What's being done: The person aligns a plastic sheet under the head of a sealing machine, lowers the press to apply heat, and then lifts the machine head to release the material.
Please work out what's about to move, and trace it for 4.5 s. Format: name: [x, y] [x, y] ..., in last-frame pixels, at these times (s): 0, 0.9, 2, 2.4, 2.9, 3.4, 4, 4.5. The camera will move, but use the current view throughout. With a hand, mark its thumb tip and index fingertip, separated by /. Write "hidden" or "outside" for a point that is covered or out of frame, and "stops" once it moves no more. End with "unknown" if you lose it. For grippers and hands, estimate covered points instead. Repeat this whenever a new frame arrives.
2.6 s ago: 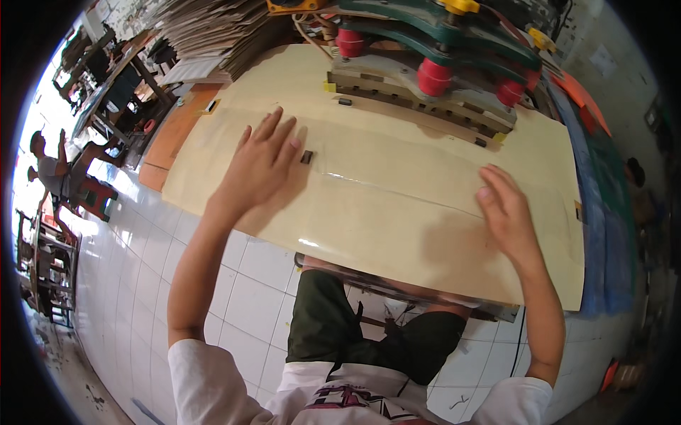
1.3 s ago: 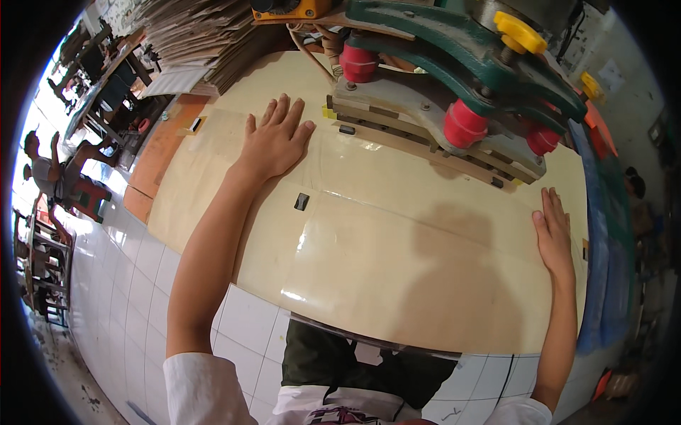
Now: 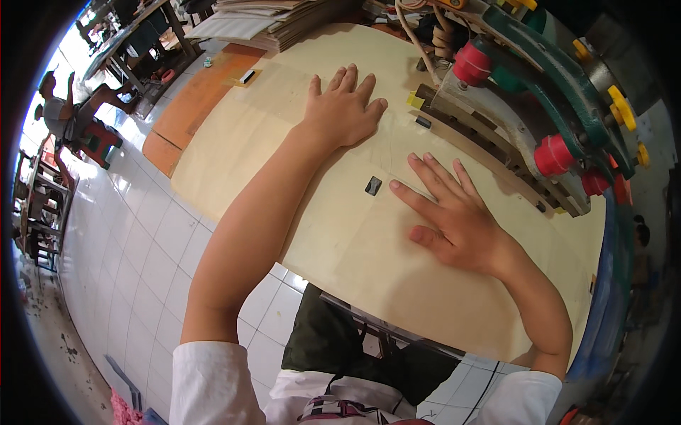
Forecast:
wide clear plastic sheet: [410, 218] [407, 217] [402, 216] [424, 214] [433, 218] [449, 226] [434, 223] [436, 220]
left hand: [380, 101]/[367, 75] [374, 99]/[361, 73] [404, 132]/[375, 85] unknown
right hand: [410, 232]/[397, 185] [406, 233]/[391, 186] [408, 231]/[396, 179] [495, 236]/[499, 209] [560, 232]/[568, 219] [575, 301]/[586, 274] [612, 309]/[616, 294] [567, 218]/[573, 200]

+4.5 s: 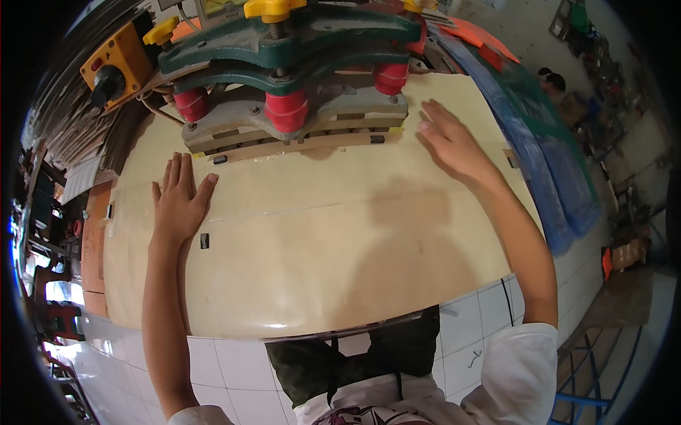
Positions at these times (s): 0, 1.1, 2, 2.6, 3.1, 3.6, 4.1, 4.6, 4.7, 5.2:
wide clear plastic sheet: [303, 221] [299, 225] [287, 233] [286, 227] [292, 227] [290, 228] [284, 227] stops
right hand: [425, 128]/[426, 106] [406, 142]/[410, 116] [413, 138]/[420, 124] [412, 136]/[415, 121] [413, 138]/[417, 120] [416, 137]/[416, 119] [415, 136]/[416, 119] [419, 134]/[422, 122] [419, 134]/[423, 122] [421, 133]/[418, 118]

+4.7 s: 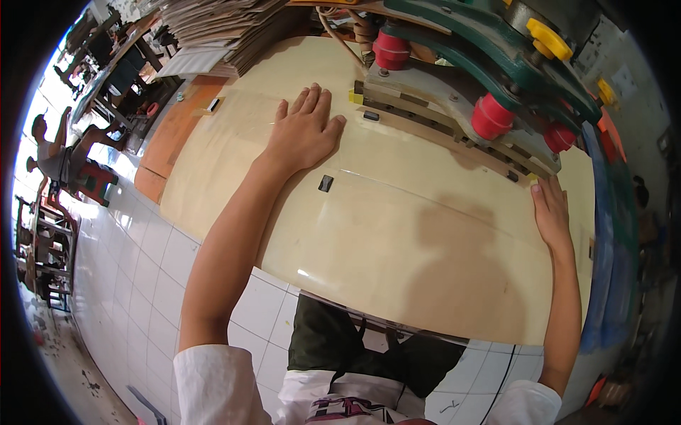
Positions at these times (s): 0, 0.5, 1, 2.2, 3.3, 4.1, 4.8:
wide clear plastic sheet: [385, 207] [385, 208] [389, 208] [384, 208] [400, 208] [397, 205] [425, 214]
left hand: [339, 120]/[325, 92] [353, 177]/[334, 99] unknown
right hand: [537, 187]/[541, 177] [539, 187]/[539, 172] [539, 187]/[540, 172] [538, 187]/[538, 177] [534, 187]/[539, 172] [535, 187]/[539, 166] [570, 177]/[562, 168]

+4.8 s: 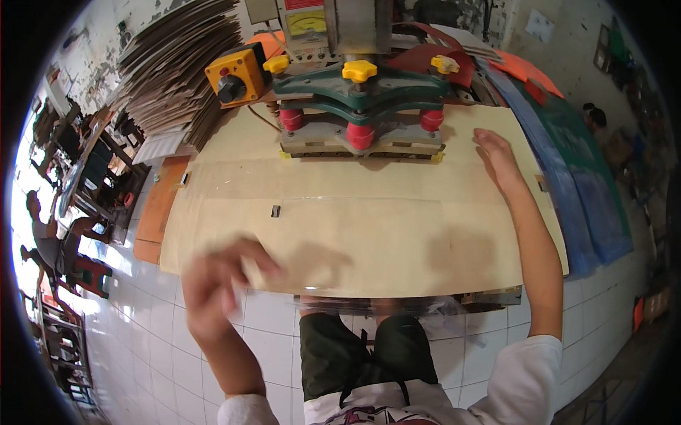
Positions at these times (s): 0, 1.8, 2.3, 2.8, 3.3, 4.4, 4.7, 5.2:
smaller clear plastic sheet: hidden [430, 296] [401, 312] [385, 328] [375, 319] [354, 237] [350, 246] [345, 248]
left hand: [232, 289]/[247, 283] [251, 240]/[248, 236] [279, 301]/[267, 282] [361, 354]/[364, 309] [313, 335]/[302, 299] [276, 179]/[276, 179] [280, 186]/[281, 175] [285, 190]/[285, 176]
right hand: [484, 133]/[477, 129] [612, 211]/[616, 208] [600, 242]/[604, 229] [374, 367]/[361, 365] [486, 338]/[455, 308] [439, 186]/[435, 186] [436, 191]/[436, 189] [440, 193]/[440, 191]

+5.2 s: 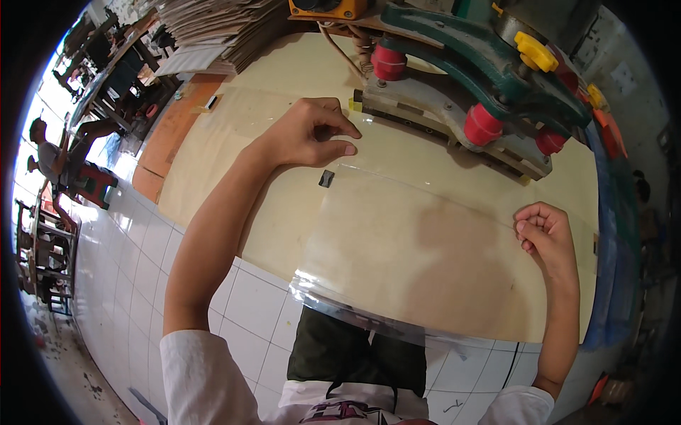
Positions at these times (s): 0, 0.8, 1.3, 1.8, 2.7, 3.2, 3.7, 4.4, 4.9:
right hand: [518, 223]/[518, 220] [515, 218]/[516, 218] [514, 216]/[513, 215] [492, 231]/[512, 199] [500, 226]/[512, 195] [497, 228]/[511, 196] stops

